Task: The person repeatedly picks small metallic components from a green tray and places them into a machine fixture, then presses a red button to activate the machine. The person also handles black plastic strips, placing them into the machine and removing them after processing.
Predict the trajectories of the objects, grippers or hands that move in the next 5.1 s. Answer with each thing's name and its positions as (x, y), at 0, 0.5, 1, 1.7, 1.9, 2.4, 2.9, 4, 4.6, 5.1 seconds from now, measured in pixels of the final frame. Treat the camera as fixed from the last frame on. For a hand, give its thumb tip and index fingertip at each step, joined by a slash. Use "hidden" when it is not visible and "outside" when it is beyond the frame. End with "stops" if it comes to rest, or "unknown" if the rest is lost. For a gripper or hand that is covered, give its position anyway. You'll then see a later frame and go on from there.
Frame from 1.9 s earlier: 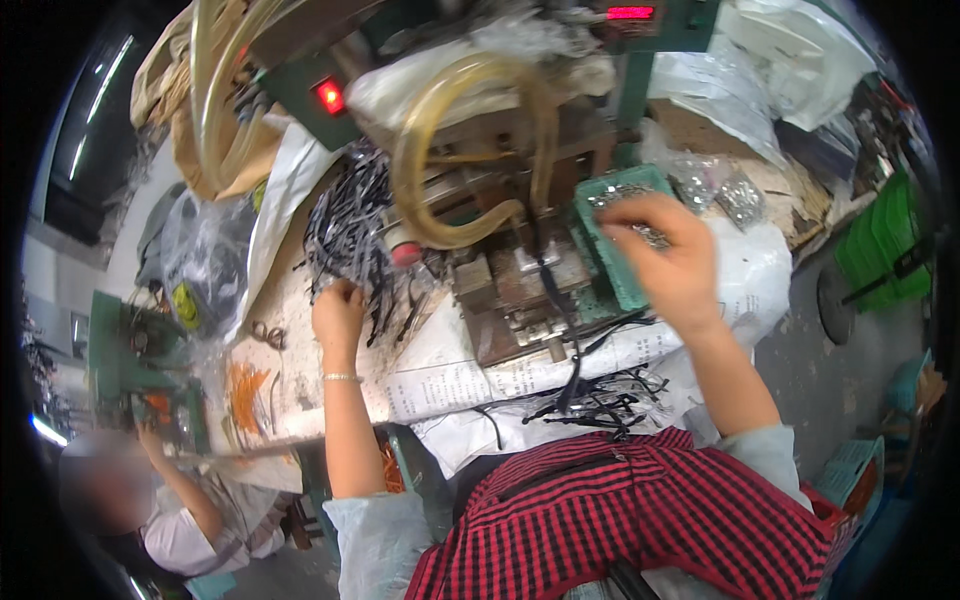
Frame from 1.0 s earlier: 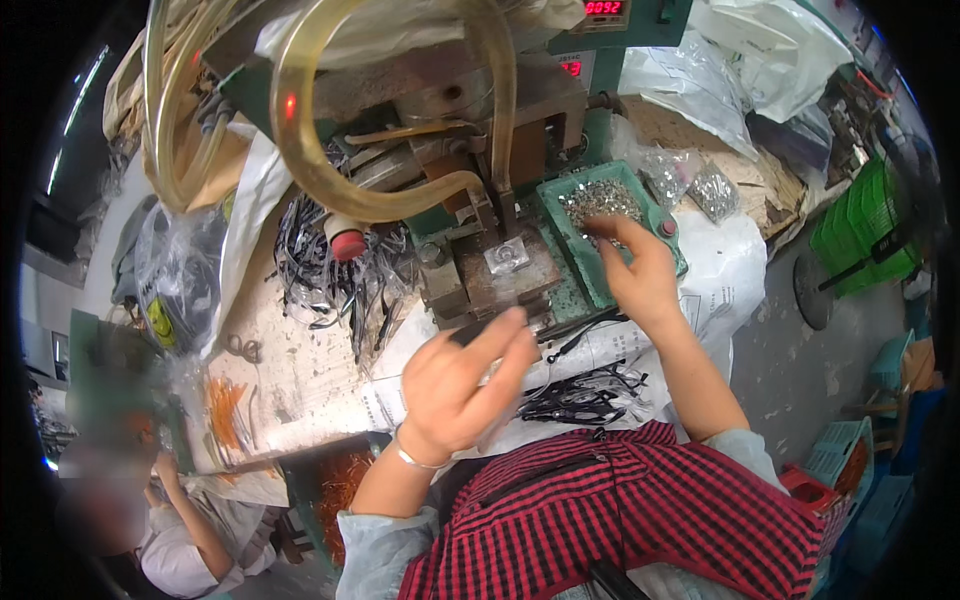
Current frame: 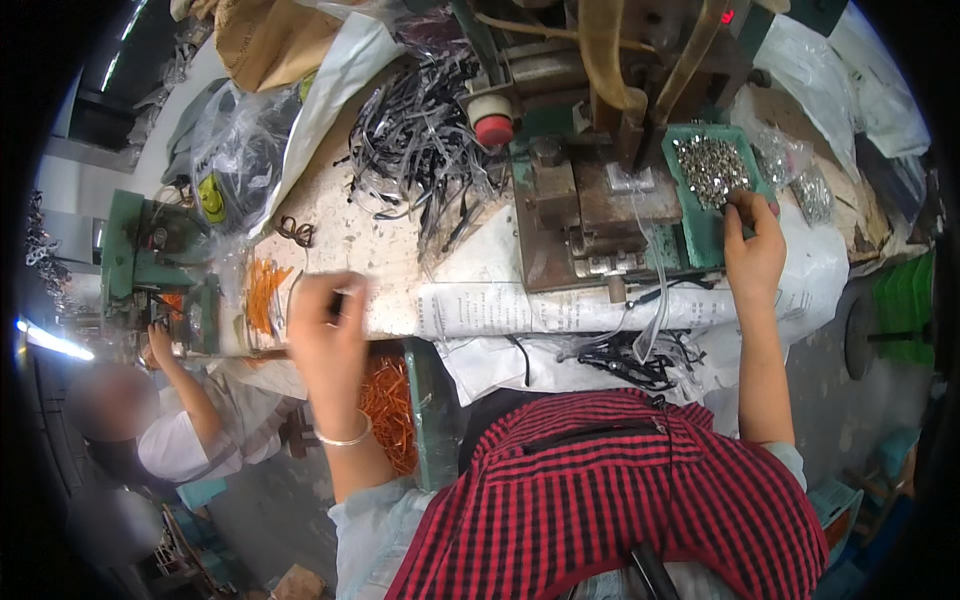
translucent plastic strip: hidden hidden (351, 184) (621, 299) (612, 296) (643, 299) (636, 283) hidden hidden hidden
black plastic strip: hidden hidden hidden hidden hidden hidden hidden (404, 142) (661, 288) (662, 275)
left hand: (371, 291)/(358, 284) (329, 184)/(333, 187) (365, 189)/(374, 173) (634, 259)/(644, 244) (643, 253)/(658, 242) (633, 284)/(648, 260) (362, 204)/(368, 182) (402, 139)/(414, 118) (642, 257)/(661, 249) (567, 332)/(583, 313)
right hand: (729, 210)/(730, 201) (729, 203)/(730, 190) (651, 169)/(667, 136) (711, 215)/(697, 178) (743, 213)/(737, 183) (717, 221)/(723, 216) (725, 191)/(727, 181) (626, 169)/(650, 121) (754, 182)/(767, 152) (732, 223)/(734, 219)

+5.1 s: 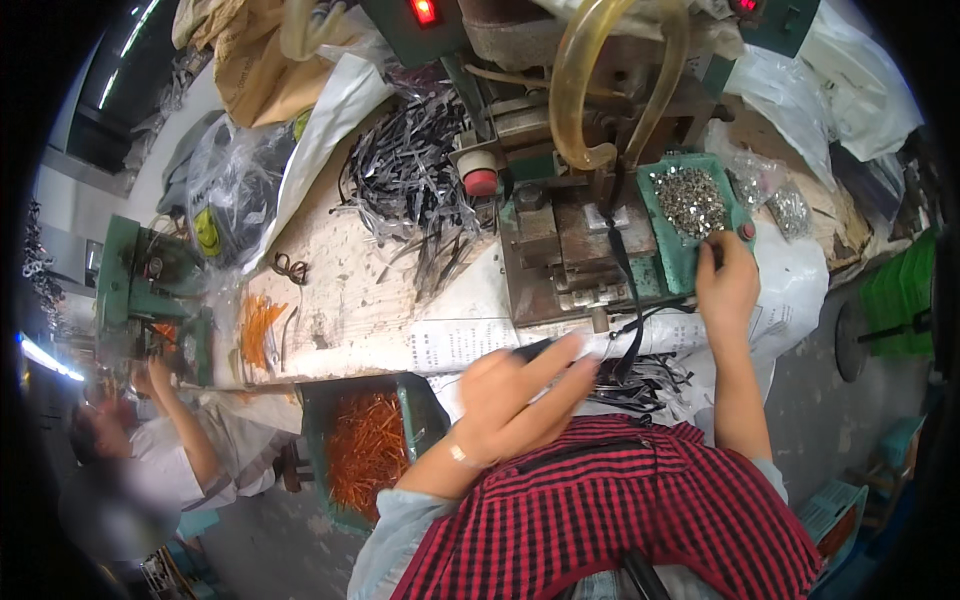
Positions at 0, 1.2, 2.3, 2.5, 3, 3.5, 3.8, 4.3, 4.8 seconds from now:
translucent plastic strip: hidden hidden (437, 169) (434, 206) (413, 176) (630, 316) stops
left hand: (552, 362)/(565, 344) (358, 280)/(359, 278) (450, 161)/(428, 144) (472, 210)/(443, 183) (437, 173)/(422, 162) (613, 280)/(628, 278) (615, 276)/(632, 276) (399, 335)/(390, 326) (388, 239)/(379, 224)
right hand: (708, 246)/(710, 242) (616, 203)/(618, 186) (697, 238)/(701, 231) (712, 216)/(713, 207) (599, 215)/(624, 170) (699, 251)/(689, 231) (715, 249)/(714, 236) (717, 237)/(715, 223) (740, 270)/(742, 259)

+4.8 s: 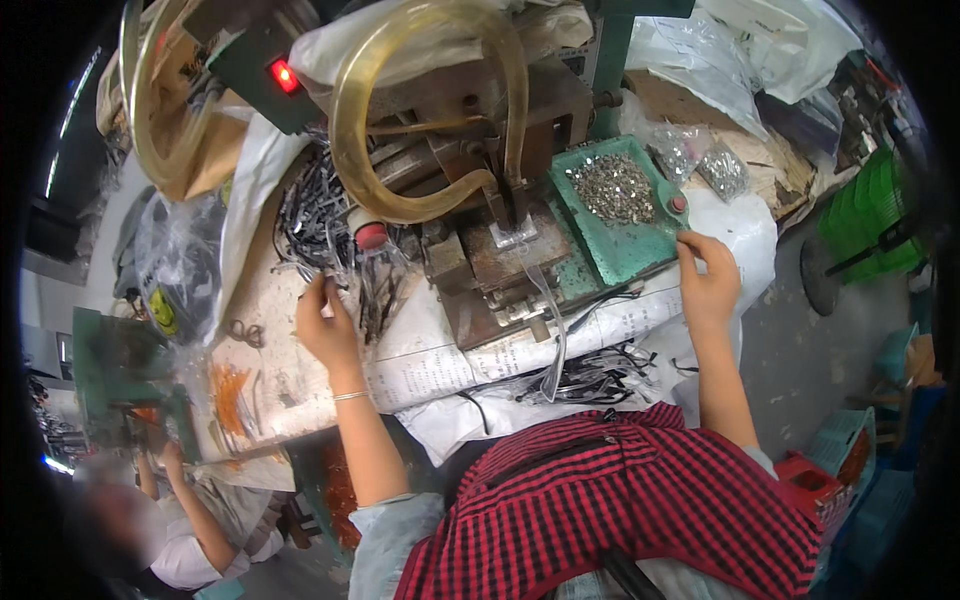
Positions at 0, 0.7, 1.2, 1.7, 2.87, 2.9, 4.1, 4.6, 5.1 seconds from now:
black plastic strip: hidden (337, 283) (548, 326) (553, 323) (543, 315) (543, 315) hidden hidden hidden
left hand: (330, 284)/(318, 271) (355, 271)/(355, 268) (546, 301)/(552, 294) (546, 309)/(554, 296) (376, 256)/(386, 237) (377, 259)/(387, 237) (525, 279)/(559, 308) (517, 275)/(553, 299) (531, 281)/(566, 298)
right hand: (683, 246)/(683, 235) (532, 215)/(551, 166) (575, 219)/(573, 153) (627, 243)/(629, 234) (565, 218)/(566, 196) (546, 215)/(551, 190) (650, 211)/(649, 195) (635, 237)/(631, 232) (664, 183)/(668, 159)

